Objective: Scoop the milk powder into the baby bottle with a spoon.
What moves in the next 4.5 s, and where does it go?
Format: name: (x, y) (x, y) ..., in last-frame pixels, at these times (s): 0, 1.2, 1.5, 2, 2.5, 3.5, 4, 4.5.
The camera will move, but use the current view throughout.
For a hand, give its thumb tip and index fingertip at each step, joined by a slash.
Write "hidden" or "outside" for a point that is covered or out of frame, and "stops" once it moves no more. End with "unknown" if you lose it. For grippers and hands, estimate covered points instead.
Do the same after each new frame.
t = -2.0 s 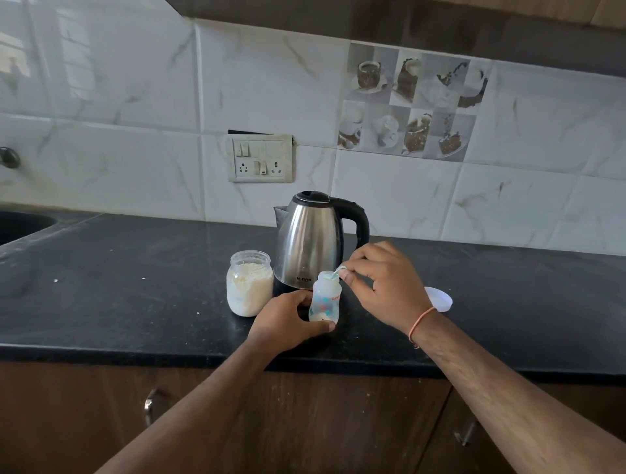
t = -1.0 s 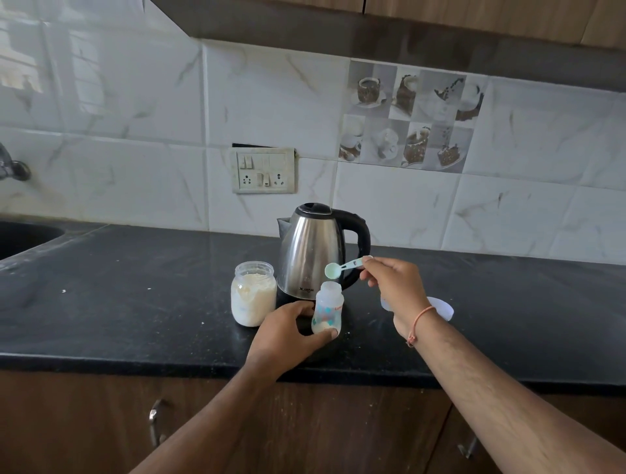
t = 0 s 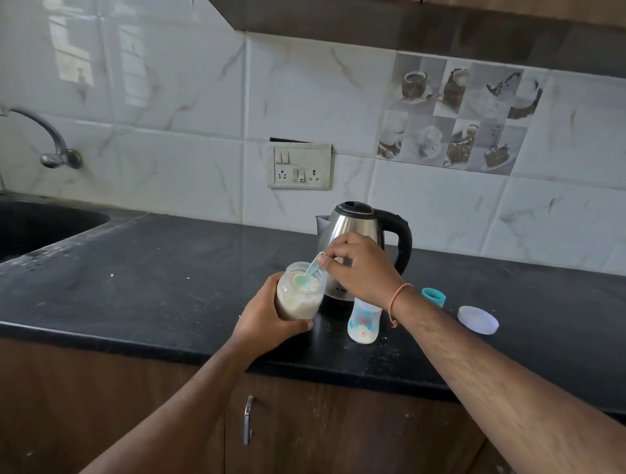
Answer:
mint green measuring scoop: (310, 271) (320, 259) (358, 254) (390, 270) (380, 285) (388, 281) (383, 267) (306, 259)
left hand: (313, 327)/(294, 277) (314, 328)/(294, 279) (309, 313)/(271, 268) (384, 324)/(352, 271) (378, 340)/(355, 309) (377, 341)/(355, 307) (329, 316)/(296, 278) (310, 314)/(276, 270)
right hand: (320, 256)/(318, 260) (341, 244)/(335, 253) (383, 245)/(377, 250) (410, 255)/(406, 264) (394, 279)/(390, 279) (410, 273)/(399, 286) (409, 262)/(398, 270) (317, 242)/(321, 259)

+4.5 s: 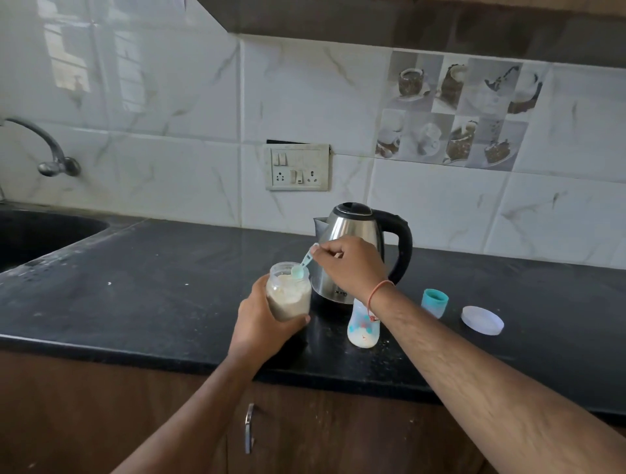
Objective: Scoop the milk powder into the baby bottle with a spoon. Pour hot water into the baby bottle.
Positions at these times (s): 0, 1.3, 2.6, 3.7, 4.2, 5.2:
mint green measuring scoop: (304, 263) (269, 270) stops
patterned baby bottle: (364, 324) (369, 317) (328, 310) (331, 293) (337, 293) (325, 290)
clear jar of milk powder: (289, 293) (264, 290) stops
steel electric kettle: (349, 235) (349, 235) (365, 259) (425, 292) (426, 289) (412, 284)
left hand: (309, 319)/(274, 275) (382, 340)/(354, 284) (340, 332)/(327, 306) (343, 308)/(331, 296) (349, 308)/(339, 296) (333, 304)/(328, 289)
right hand: (314, 245)/(319, 263) (401, 285)/(412, 275) (400, 250)/(400, 261) (496, 226)/(473, 265) (484, 204)/(470, 249) (458, 195)/(453, 239)

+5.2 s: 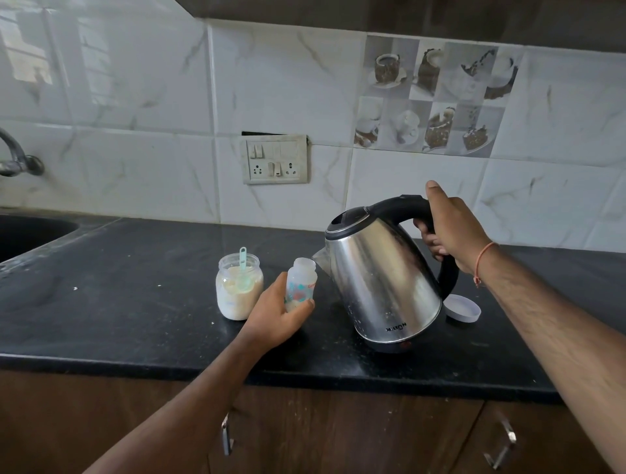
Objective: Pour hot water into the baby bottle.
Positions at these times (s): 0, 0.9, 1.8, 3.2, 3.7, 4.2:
steel electric kettle: (381, 278) (373, 277) stops
right hand: (430, 183)/(426, 229) (411, 178)/(411, 224) (403, 176)/(405, 222) stops

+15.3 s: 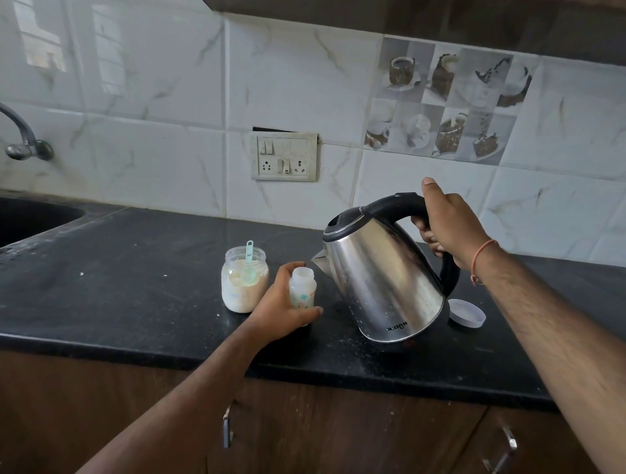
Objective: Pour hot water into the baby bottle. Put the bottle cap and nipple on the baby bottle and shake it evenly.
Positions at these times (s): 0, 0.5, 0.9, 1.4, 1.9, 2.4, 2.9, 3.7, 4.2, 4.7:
patterned baby bottle: (302, 294) (303, 295) (297, 294) (294, 294) (293, 293) (300, 295) (312, 301) (322, 305) stops
steel electric kettle: (381, 277) (386, 278) (390, 283) (385, 282) (365, 265) (354, 257) stops
teal bottle ring with nipple: hidden hidden hidden hidden hidden hidden hidden (418, 285) (420, 285) (428, 275)
left hand: (320, 310)/(302, 265) (315, 311)/(305, 267) (307, 306)/(301, 274) (306, 301)/(298, 275) (306, 299)/(296, 272) (313, 305)/(305, 273) (325, 315)/(322, 298) (339, 326)/(326, 312) stops
right hand: (426, 179)/(424, 227) (451, 197)/(439, 237) (476, 234)/(451, 264) (475, 247)/(444, 269) (444, 234)/(412, 261) (427, 226)/(398, 251) (425, 224)/(398, 246) (407, 284)/(424, 268) (409, 289)/(421, 272) (419, 279)/(432, 260)

